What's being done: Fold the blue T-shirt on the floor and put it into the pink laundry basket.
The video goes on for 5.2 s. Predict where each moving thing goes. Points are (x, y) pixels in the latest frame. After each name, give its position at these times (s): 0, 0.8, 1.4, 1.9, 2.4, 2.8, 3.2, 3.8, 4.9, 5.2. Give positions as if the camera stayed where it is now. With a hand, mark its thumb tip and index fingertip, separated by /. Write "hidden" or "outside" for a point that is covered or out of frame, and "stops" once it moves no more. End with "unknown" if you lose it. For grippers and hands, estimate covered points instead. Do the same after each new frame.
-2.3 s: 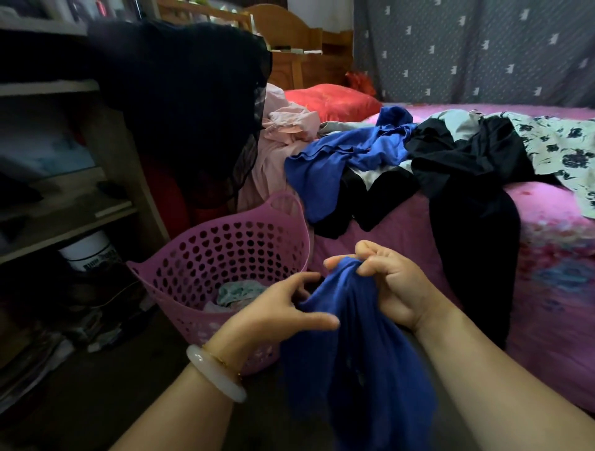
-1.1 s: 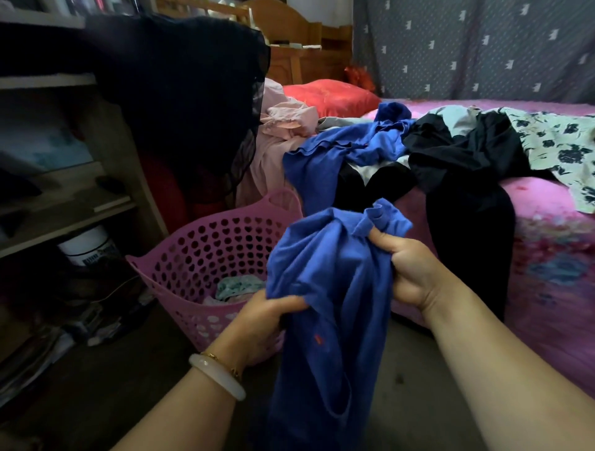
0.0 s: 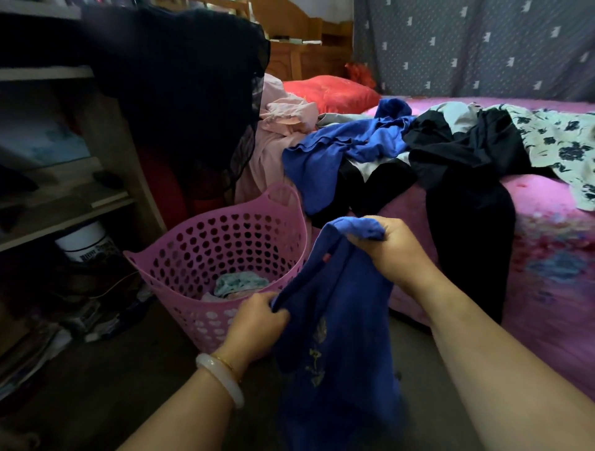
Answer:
blue T-shirt with small print: (339, 330) (333, 347) (319, 272) (342, 306) (362, 331) (335, 360) (318, 334) (302, 286) (217, 242) (246, 290)
left hand: (285, 312)/(290, 312) (289, 296)/(296, 269) (290, 262)/(288, 241) (303, 282)/(313, 290) (330, 303)/(344, 289) (307, 283)/(321, 278) (294, 281)/(280, 277) (242, 260)/(284, 269) (213, 245)/(210, 246) (234, 252)/(236, 253)
right hand: (350, 232)/(345, 236) (330, 276)/(303, 252) (387, 200)/(365, 185) (377, 193)/(371, 186) (327, 240)/(330, 228) (328, 255)/(330, 238) (322, 276)/(328, 273) (320, 233)/(308, 248) (268, 230)/(290, 226) (302, 238)/(316, 225)

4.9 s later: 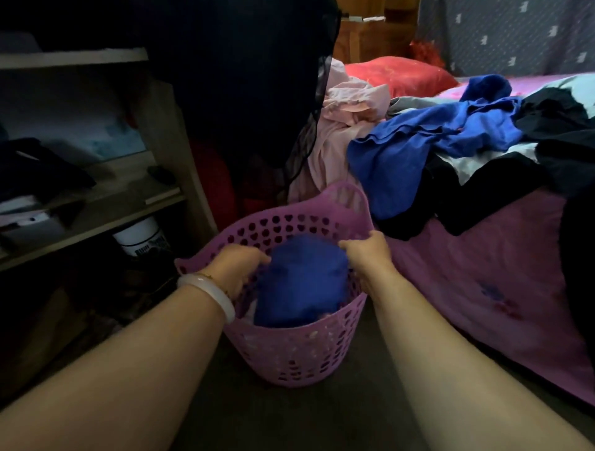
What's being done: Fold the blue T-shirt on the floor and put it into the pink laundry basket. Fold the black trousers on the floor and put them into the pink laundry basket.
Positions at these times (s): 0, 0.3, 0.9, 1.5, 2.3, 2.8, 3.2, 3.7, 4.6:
blue T-shirt with small print: (302, 281) (360, 380) stops
black trousers: hidden hidden outside outside (415, 430) outside outside (425, 423) (403, 406)
left hand: (272, 257)/(267, 258) (297, 267)/(298, 268) outside (390, 397)/(394, 425) (379, 345)/(378, 337) (415, 434)/(427, 364) (414, 396)/(423, 365) (395, 332)/(381, 356) (382, 270)/(390, 264)
right hand: (335, 240)/(357, 234) (380, 255)/(396, 236) outside (418, 448)/(387, 418) (458, 393)/(429, 363) (465, 339)/(506, 329) (484, 312)/(497, 292) (504, 284)/(478, 280) (404, 329)/(423, 289)

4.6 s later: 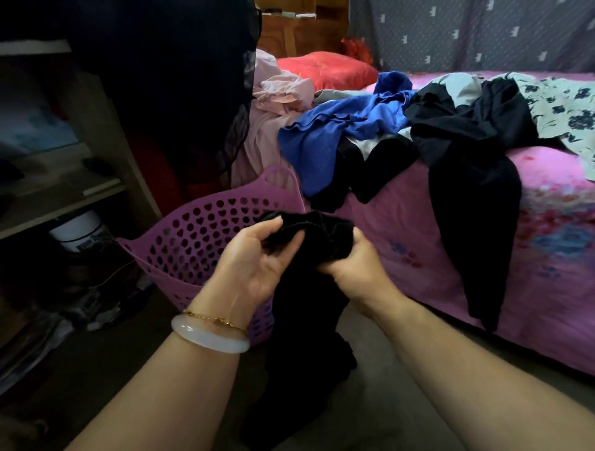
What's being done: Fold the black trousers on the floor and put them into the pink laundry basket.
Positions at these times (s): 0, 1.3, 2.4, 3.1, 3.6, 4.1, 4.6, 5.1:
black trousers: (305, 316) (308, 299) (320, 312) (313, 305) (296, 252) (307, 249) (248, 190) (231, 283)
left hand: (285, 221)/(292, 217) (241, 194)/(261, 200) (293, 239)/(303, 233) (291, 321)/(285, 268) (287, 277)/(279, 272) (274, 259)/(283, 240) (223, 167)/(231, 179) (202, 226)/(193, 228)
right hand: (307, 266)/(320, 235) (320, 219)/(310, 216) (326, 230)/(343, 238) (315, 242)/(318, 243) (298, 216)/(286, 218) (333, 246)/(319, 249) (268, 185)/(269, 163) (263, 233)/(267, 230)

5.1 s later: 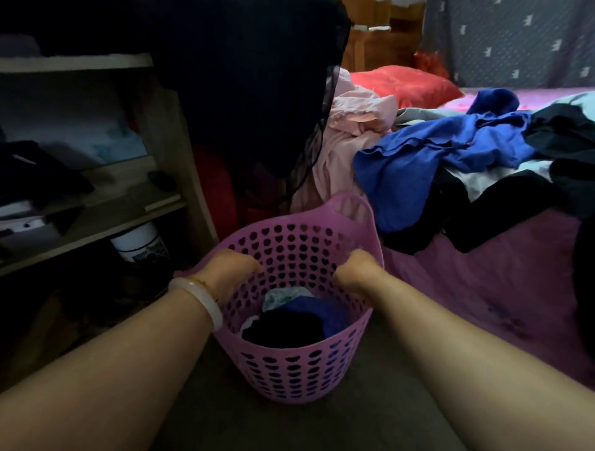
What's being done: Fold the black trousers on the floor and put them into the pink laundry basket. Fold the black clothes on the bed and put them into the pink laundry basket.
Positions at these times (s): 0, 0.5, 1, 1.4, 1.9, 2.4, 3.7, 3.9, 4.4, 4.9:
black garment with sheer hem: (253, 74) (253, 74) (253, 74) (253, 74) (269, 79) (262, 100) outside outside outside outside
left hand: (265, 267)/(253, 264) (335, 199)/(335, 194) outside outside outside outside outside outside unknown
right hand: (334, 279)/(337, 273) (339, 204)/(341, 198) outside/(315, 20) outside outside outside/(303, 8) outside outside unknown

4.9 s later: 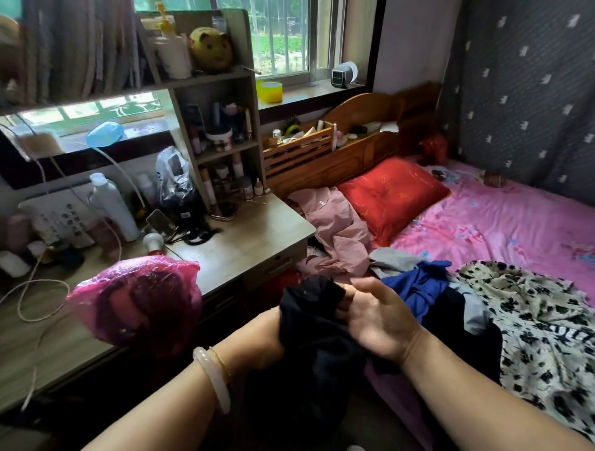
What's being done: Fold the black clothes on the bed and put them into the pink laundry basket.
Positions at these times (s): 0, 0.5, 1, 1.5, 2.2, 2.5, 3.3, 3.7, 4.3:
black garment with sheer hem: (311, 358) (321, 360) (336, 318) (374, 314) (348, 302) (325, 308) (343, 310) (344, 344) (359, 322)
left hand: (296, 343)/(309, 311) (331, 334)/(316, 276) (321, 277)/(329, 240) (352, 294)/(356, 279) (322, 249)/(311, 253) (329, 229)/(334, 220) (329, 274)/(332, 271) (331, 264)/(346, 275) (336, 321)/(340, 298)
right hand: (340, 291)/(315, 288) (329, 278)/(323, 260) (358, 231)/(355, 223) (403, 237)/(378, 224) (400, 212)/(411, 212) (342, 248)/(348, 227) (354, 212)/(335, 215) (346, 269)/(360, 219) (344, 255)/(336, 249)

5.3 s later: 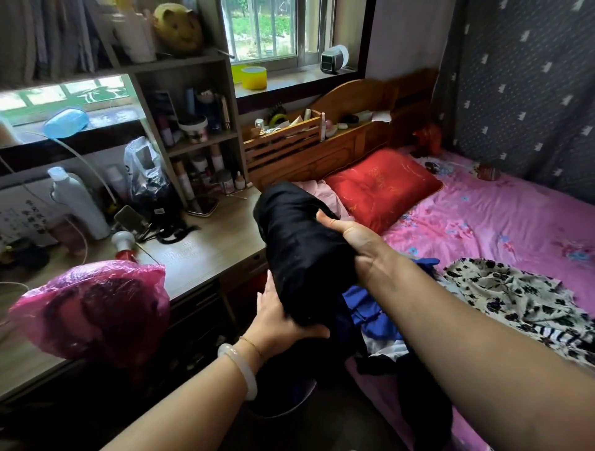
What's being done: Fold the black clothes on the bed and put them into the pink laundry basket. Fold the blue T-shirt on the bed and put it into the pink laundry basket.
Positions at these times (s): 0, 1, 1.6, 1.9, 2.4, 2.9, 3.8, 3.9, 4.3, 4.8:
black garment with sheer hem: (307, 265) (298, 240) (288, 310) (280, 325) (287, 335) (287, 335) (287, 335) (287, 335) (287, 335) hidden
blue T-shirt: (374, 312) (374, 312) (374, 312) (374, 312) (374, 312) (374, 312) (396, 242) (394, 240) (381, 212) (295, 265)
left hand: (330, 330)/(292, 271) (265, 252)/(276, 246) (275, 285)/(271, 295) (272, 302)/(250, 310) (278, 308)/(272, 305) (344, 282)/(333, 277) (380, 267)/(378, 264) (368, 259)/(378, 256) (343, 235)/(349, 237) (307, 263)/(311, 241)
right hand: (310, 217)/(298, 234) (331, 228)/(311, 233) (302, 292)/(297, 289) (297, 304)/(305, 297) (341, 306)/(353, 298) (374, 297)/(380, 292) (365, 277)/(370, 268) (368, 277)/(368, 269) (370, 270)/(366, 265) (293, 258)/(298, 243)

